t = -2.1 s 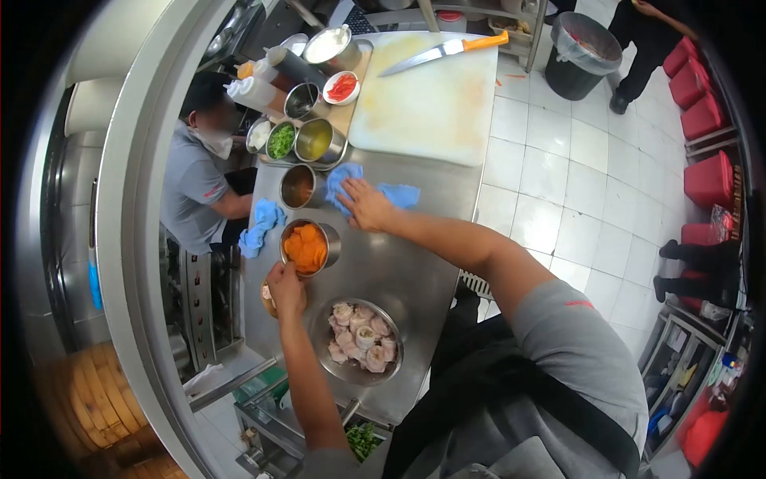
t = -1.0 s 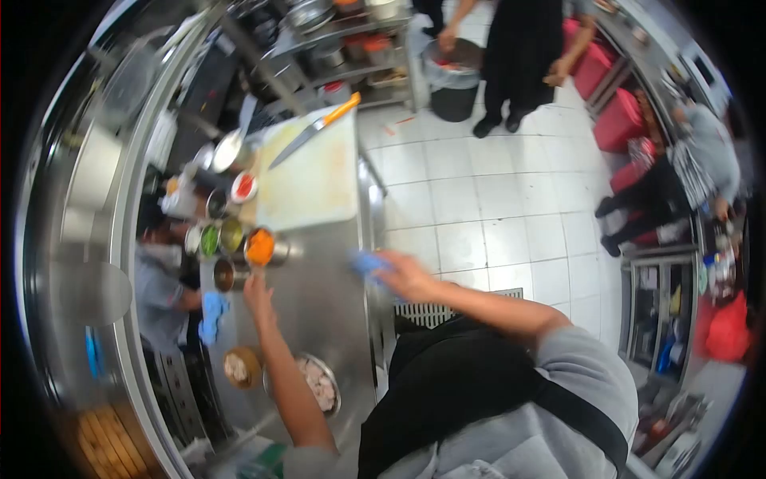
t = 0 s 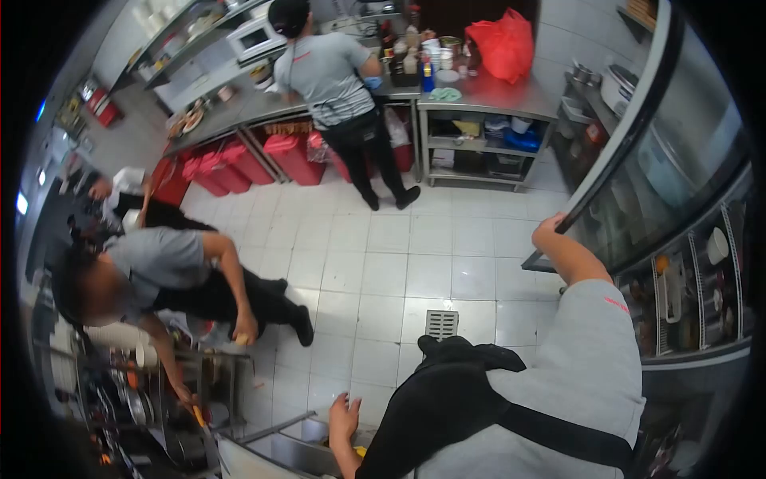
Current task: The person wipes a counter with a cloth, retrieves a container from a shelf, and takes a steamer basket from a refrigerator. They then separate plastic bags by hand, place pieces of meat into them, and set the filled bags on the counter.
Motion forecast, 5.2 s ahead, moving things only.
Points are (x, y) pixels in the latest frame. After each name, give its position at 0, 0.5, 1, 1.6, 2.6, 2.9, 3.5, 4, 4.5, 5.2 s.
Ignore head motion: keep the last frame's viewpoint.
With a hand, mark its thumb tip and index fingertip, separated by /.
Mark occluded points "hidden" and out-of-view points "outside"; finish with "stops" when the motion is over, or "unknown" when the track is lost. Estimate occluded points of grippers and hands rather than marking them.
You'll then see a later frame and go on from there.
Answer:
glass refrigerator door: (652, 168) (668, 170) (681, 264) (653, 330) stops
stack of plastic bags with blue print: hidden hidden hidden hidden hidden hidden hidden (451, 120) (490, 166) (483, 210)
left hand: (357, 397)/(344, 391) (368, 353)/(361, 348) (386, 378)/(383, 384) (437, 202)/(442, 206) (451, 129)/(453, 131) (455, 132)/(454, 131) (443, 123)/(442, 118) (448, 123)/(451, 121) (482, 169)/(485, 164) (450, 122)/(454, 125)
right hand: (550, 244)/(553, 228) (558, 215)/(562, 208) (575, 313)/(579, 306) (532, 256)/(536, 261) (482, 221)/(478, 225) (486, 199)/(482, 202) (475, 231)/(472, 235) (480, 197)/(476, 198) (496, 171)/(492, 176) (490, 208)/(488, 214)

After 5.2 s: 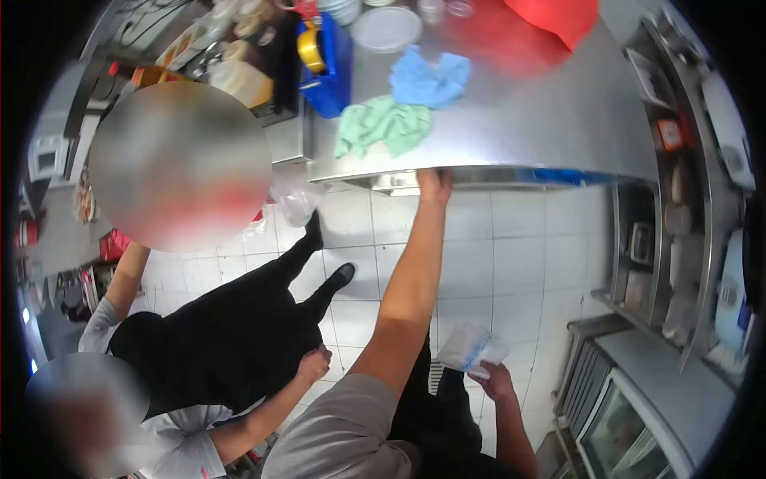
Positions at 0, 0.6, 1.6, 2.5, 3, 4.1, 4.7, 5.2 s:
stack of plastic bags with blue print: (473, 350) (460, 345) (433, 478) outside outside outside outside outside
left hand: (418, 143)/(428, 136) (449, 248)/(439, 244) (414, 464)/(435, 430) outside outside outside outside outside
right hand: (483, 358)/(481, 351) (481, 352)/(484, 337) (443, 447)/(430, 437) outside outside outside outside outside

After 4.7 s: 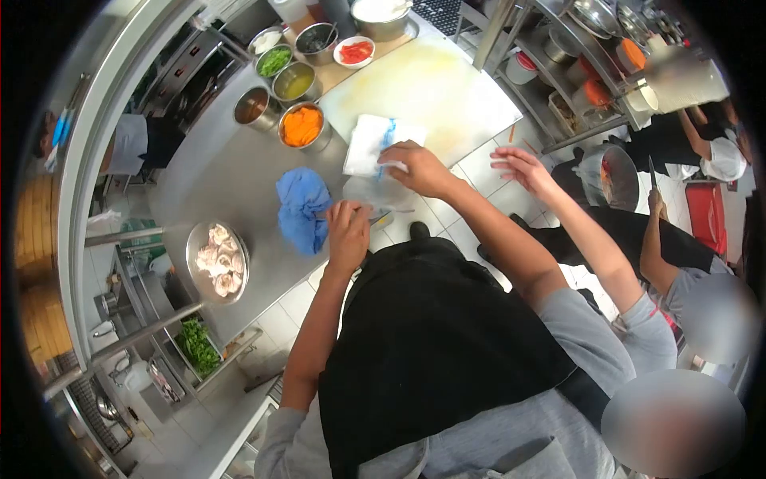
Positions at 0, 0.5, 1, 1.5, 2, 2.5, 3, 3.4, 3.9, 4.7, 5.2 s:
stack of plastic bags with blue print: (383, 146) (339, 155) (141, 359) stops
clear plastic bag: hidden hidden (233, 291) (242, 288) (193, 247) (159, 284) (204, 299) (212, 339) (222, 384) (228, 362) (222, 346)
clear plastic bag: hidden hidden hidden (270, 258) (324, 186) (313, 190) stops
left hand: (365, 219)/(369, 208) (286, 278)/(281, 276) (208, 301)/(202, 286) (213, 279)/(212, 266) (158, 242)/(165, 231) (142, 291)/(142, 283) (164, 324)/(170, 316) (186, 359)/(188, 350) (231, 395)/(224, 388) (214, 360)/(210, 357) (208, 346)/(207, 341)
right hand: (389, 170)/(383, 159) (384, 160)/(384, 140) (280, 274)/(279, 270) (286, 255)/(288, 249) (360, 179)/(364, 171) (338, 197)/(331, 176) (243, 270)/(237, 265) (236, 305)/(239, 305) (235, 375)/(241, 369) (220, 303)/(212, 291) (229, 267)/(210, 251)

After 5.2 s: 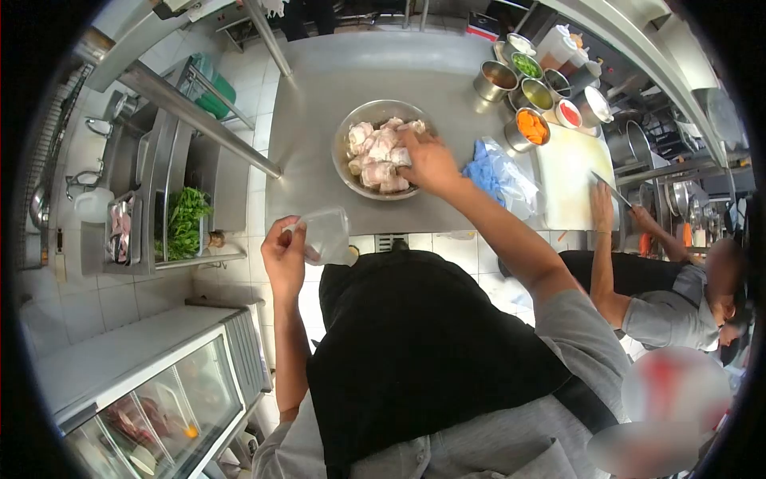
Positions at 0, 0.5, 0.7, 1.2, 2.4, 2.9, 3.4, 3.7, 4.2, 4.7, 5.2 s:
clear plastic bag: (324, 236) (319, 199) (327, 193) (329, 196) (333, 200) (340, 201) (333, 196) (321, 203) (286, 206) (293, 199) (292, 184)
piece of raw meat: (403, 156) (423, 140) (345, 182) hidden hidden hidden hidden hidden hidden hidden hidden
piece of raw meat: hidden hidden hidden hidden (404, 125) (411, 123) (362, 179) (325, 203) hidden hidden hidden
left hand: (303, 222)/(301, 217) (298, 179)/(297, 179) (312, 170)/(314, 169) (304, 180)/(307, 176) (309, 182)/(307, 179) (315, 183)/(313, 180) (318, 177)/(320, 174) (308, 184)/(311, 181) (262, 179)/(270, 177) (281, 164)/(289, 165) (291, 171)/(279, 158)
right hand: (405, 165)/(403, 135) (420, 131)/(412, 122) (353, 177)/(343, 160) (349, 196)/(350, 180) (423, 137)/(399, 124) (420, 128)/(404, 109) (375, 174)/(356, 164) (323, 205)/(329, 192) (381, 138)/(383, 118) (398, 151)/(386, 125) (415, 139)/(420, 116)

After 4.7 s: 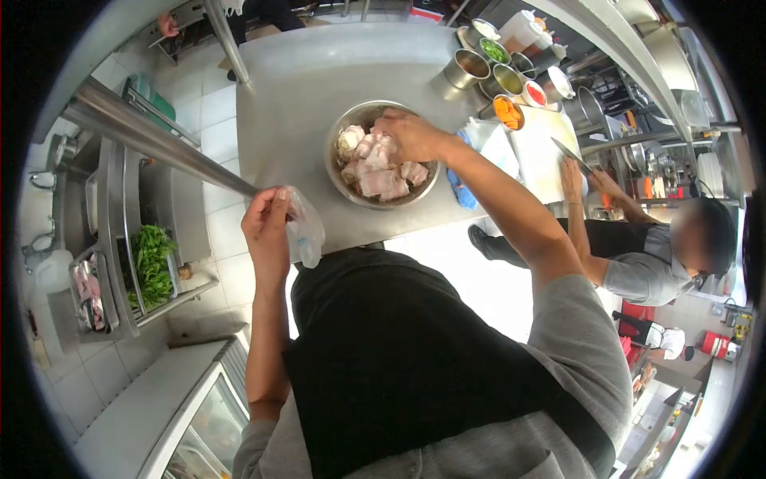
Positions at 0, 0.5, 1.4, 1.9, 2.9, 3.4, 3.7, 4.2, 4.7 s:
clear plastic bag: (303, 228) (300, 211) (296, 224) (291, 224) (303, 231) (305, 223) stops
piece of raw meat: (349, 139) (349, 139) (361, 121) (298, 215) (303, 230) stops
piece of raw meat: hidden hidden hidden hidden hidden hidden hidden (368, 141) (395, 106)
left hand: (282, 189)/(289, 188) (296, 197)/(277, 183) (286, 218)/(275, 212) (273, 220)/(275, 216) (279, 223)/(277, 216) (271, 229)/(273, 226) (278, 226)/(279, 225) (280, 229)/(281, 229) (289, 228)/(277, 218)
right hand: (393, 154)/(377, 128) (412, 141)/(413, 116) (360, 123)/(374, 103) (310, 192)/(280, 198) (331, 256)/(321, 252) (350, 205)/(336, 198) (382, 139)/(363, 122) (379, 152)/(363, 136) (405, 98)/(386, 94)

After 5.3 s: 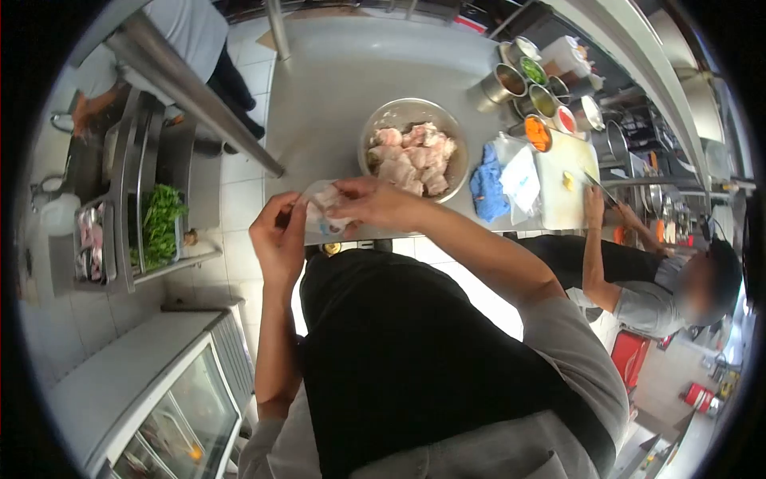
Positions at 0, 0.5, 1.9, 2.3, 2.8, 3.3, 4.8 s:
piece of raw meat: hidden hidden (406, 122) (418, 108) (418, 124) stops
right hand: (328, 209)/(326, 195) (406, 186)/(400, 156) (396, 162)/(391, 142) (420, 115)/(420, 98) (433, 160)/(420, 141) (432, 174)/(424, 148) (416, 161)/(403, 157)

